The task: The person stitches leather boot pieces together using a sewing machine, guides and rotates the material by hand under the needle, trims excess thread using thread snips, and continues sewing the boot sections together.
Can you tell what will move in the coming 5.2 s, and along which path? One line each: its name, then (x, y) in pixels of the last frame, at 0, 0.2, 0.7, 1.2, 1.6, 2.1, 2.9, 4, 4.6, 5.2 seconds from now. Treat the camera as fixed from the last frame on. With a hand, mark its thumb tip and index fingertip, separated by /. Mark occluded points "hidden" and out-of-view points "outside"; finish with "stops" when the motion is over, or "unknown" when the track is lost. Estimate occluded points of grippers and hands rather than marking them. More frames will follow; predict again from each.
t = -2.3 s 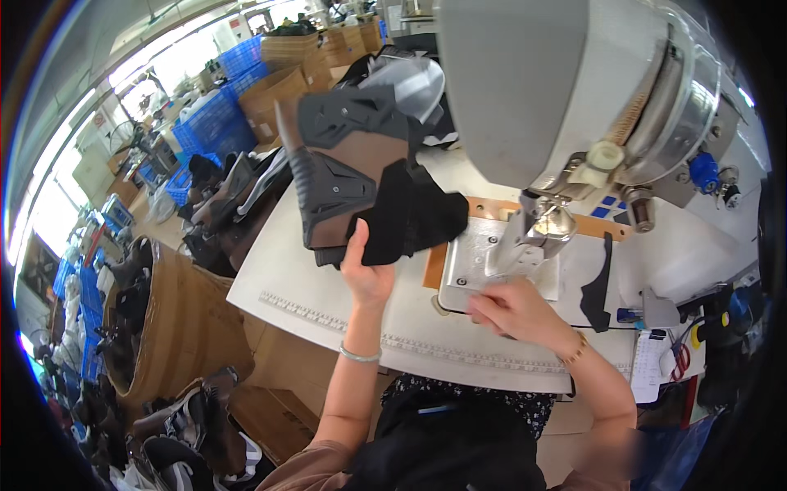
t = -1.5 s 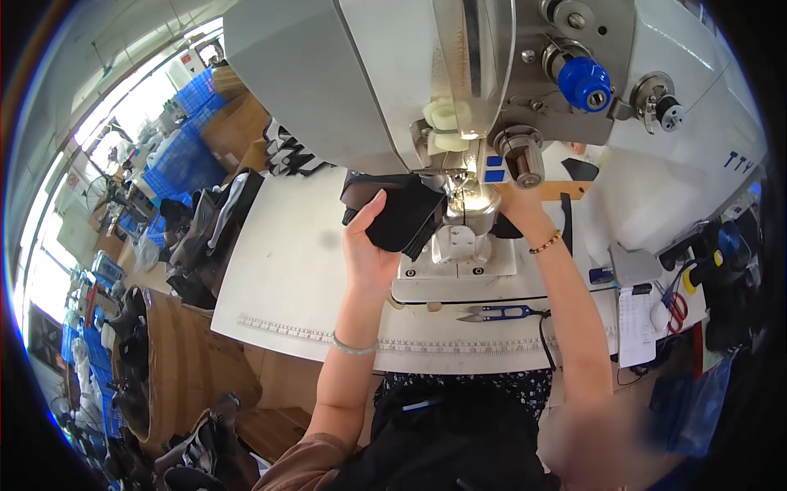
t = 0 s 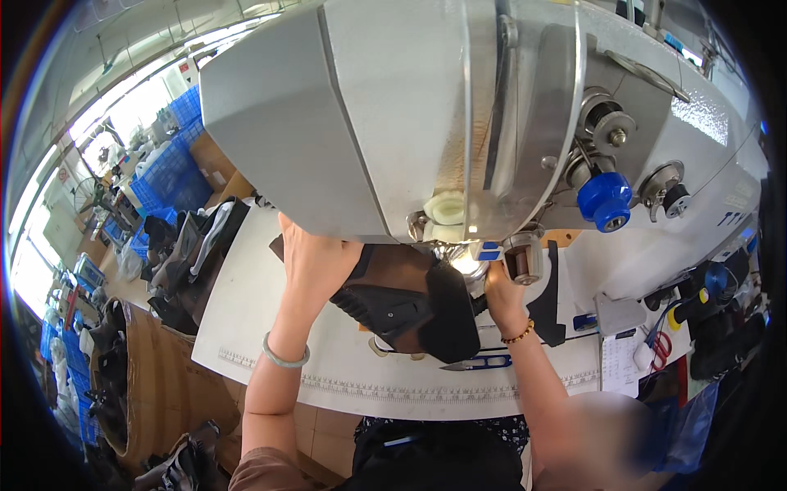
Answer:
left hand: (354, 226)/(349, 210) (354, 223)/(350, 207) (355, 226)/(352, 211) (350, 220)/(354, 206) (367, 240)/(354, 209) (419, 327)/(440, 296) (411, 340)/(435, 299) (419, 330)/(437, 298) (389, 303)/(418, 284) (397, 306)/(414, 277)
right hand: (487, 253)/(482, 254) (489, 250)/(482, 240) (487, 250)/(482, 236) (490, 252)/(483, 242) (497, 253)/(492, 249) (447, 305)/(453, 301) (449, 310)/(443, 307) (488, 251)/(478, 247) (498, 259)/(488, 244) (503, 273)/(493, 260)

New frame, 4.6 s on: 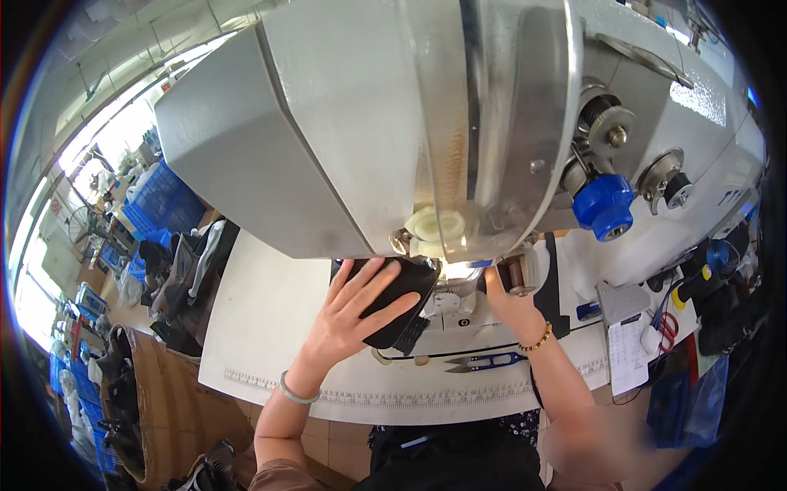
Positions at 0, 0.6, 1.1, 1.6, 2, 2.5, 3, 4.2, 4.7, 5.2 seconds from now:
left hand: (386, 313)/(414, 292) (395, 315)/(409, 285) (394, 314)/(395, 284) (394, 320)/(398, 285) (394, 311)/(393, 281) (393, 331)/(412, 290) (403, 332)/(411, 290) (436, 346)/(443, 345) (430, 351)/(444, 339) (424, 351)/(436, 343)
right hand: (494, 257)/(482, 244) (500, 271)/(489, 259) (494, 270)/(487, 253) (452, 313)/(447, 299) (421, 298)/(410, 292) (453, 299)/(441, 323) (438, 298)/(434, 317) (465, 321)/(458, 330) (457, 311)/(462, 328) (449, 316)/(452, 331)

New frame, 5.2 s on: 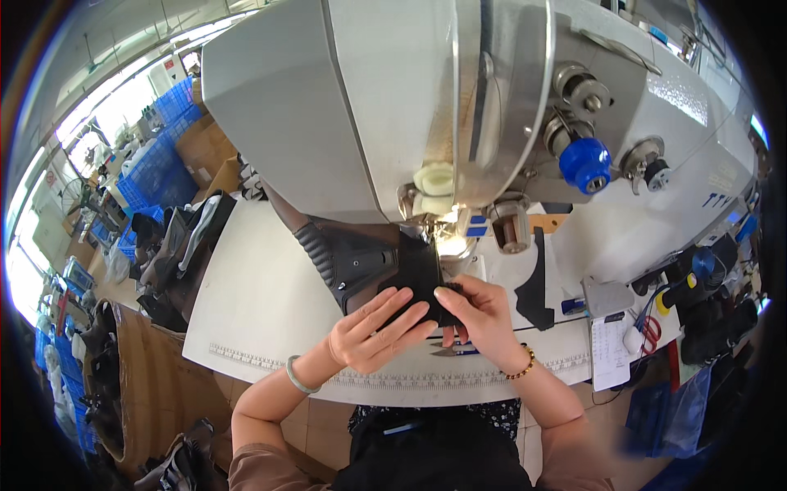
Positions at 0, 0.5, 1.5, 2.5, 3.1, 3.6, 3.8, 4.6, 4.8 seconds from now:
brown and black leather boot upper: (371, 261) (372, 254) (377, 250) (375, 244) (350, 246) (334, 256) (334, 285) (342, 284) (340, 287)
left hand: (413, 327)/(426, 318) (410, 307)/(428, 297) (416, 288)/(418, 284) (406, 263)/(419, 254) (402, 267)/(418, 250) (424, 282)/(402, 245) (416, 279)/(398, 237) (418, 278)/(393, 258) (424, 276)/(398, 259)
right hand: (440, 292)/(442, 308) (441, 272)/(432, 283) (448, 270)/(438, 292) (451, 271)/(450, 258) (460, 292)/(462, 267) (392, 312)/(396, 295) (397, 297)/(389, 291) (402, 300)/(400, 299) (406, 299)/(400, 289)

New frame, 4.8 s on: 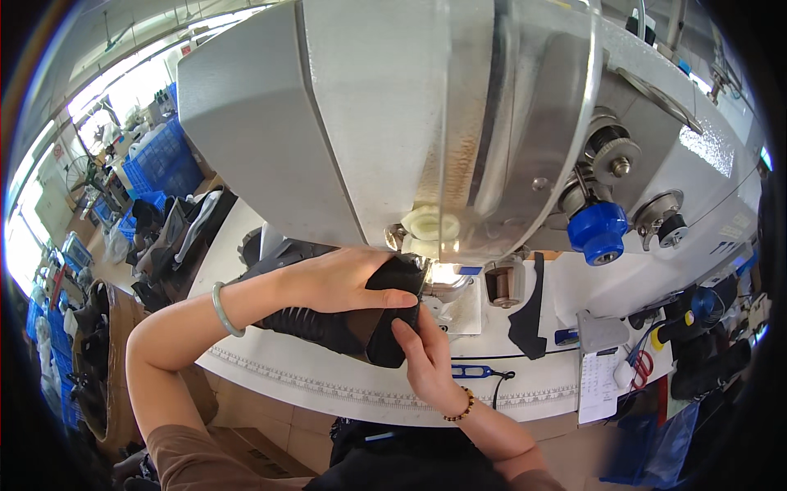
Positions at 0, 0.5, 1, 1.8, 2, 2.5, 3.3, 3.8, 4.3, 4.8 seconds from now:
brown and black leather boot upper: (330, 304) (331, 329) (326, 325) (329, 321) (332, 322) (328, 324) (329, 328) (329, 346) (363, 367) (381, 373)
left hand: (415, 303)/(392, 279) (421, 300)/(401, 276) (413, 304)/(407, 266) (417, 281)/(405, 285) (415, 280)/(405, 284) (395, 296)/(398, 275) (397, 290)/(395, 262) (398, 283)/(384, 265) (407, 289)/(401, 285) (422, 298)/(400, 283)
right hand: (396, 323)/(391, 311) (412, 325)/(401, 312) (413, 332)/(401, 324) (412, 328)/(405, 317) (415, 324)/(409, 317) (405, 333)/(402, 320) (416, 340)/(406, 319) (434, 350)/(424, 331) (458, 326)/(446, 316) (465, 325)/(455, 313)

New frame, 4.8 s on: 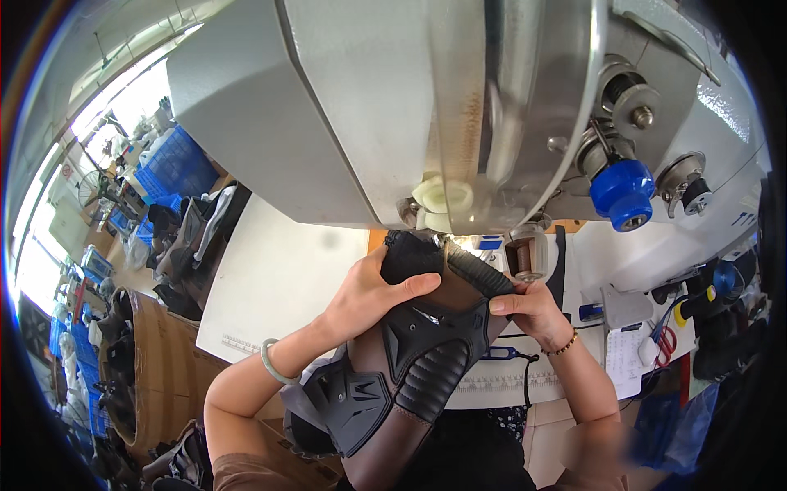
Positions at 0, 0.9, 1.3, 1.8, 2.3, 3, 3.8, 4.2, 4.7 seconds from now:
brown and black leather boot upper: (403, 356) (413, 353) (413, 346) (401, 344) (371, 328) (370, 304) (354, 317) (350, 300) (355, 295)
left hand: (441, 277)/(419, 263) (436, 273)/(418, 263) (437, 262)/(419, 260) (439, 252)/(421, 250) (404, 254)/(404, 244) (314, 250)/(309, 215) (434, 330)/(436, 287) (427, 325)/(433, 281) (418, 312)/(427, 275)
right hand: (486, 303)/(476, 291) (496, 293)/(489, 285) (502, 285)/(486, 266) (494, 279)/(482, 266) (475, 289)/(464, 276) (467, 299)/(461, 283) (459, 303)/(450, 293) (453, 305)/(441, 281) (436, 336)/(420, 311)

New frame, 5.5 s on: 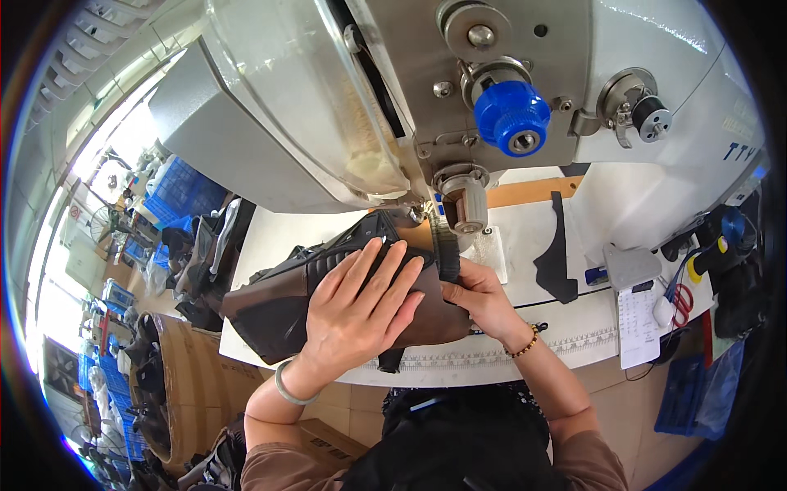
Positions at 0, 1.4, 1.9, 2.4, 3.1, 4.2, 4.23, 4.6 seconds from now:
brown and black leather boot upper: (347, 292) (344, 285) (349, 292) (361, 291) stops
left hand: (411, 296)/(415, 262) (404, 281)/(414, 253) (397, 266)/(405, 241) (407, 281)/(413, 259) stops
right hand: (439, 287)/(422, 263) (449, 288)/(422, 284) (436, 312)/(415, 299) (436, 285)/(427, 254) (440, 283)/(429, 259) (438, 282)/(428, 253) (438, 281)/(428, 254) (454, 269)/(437, 265)

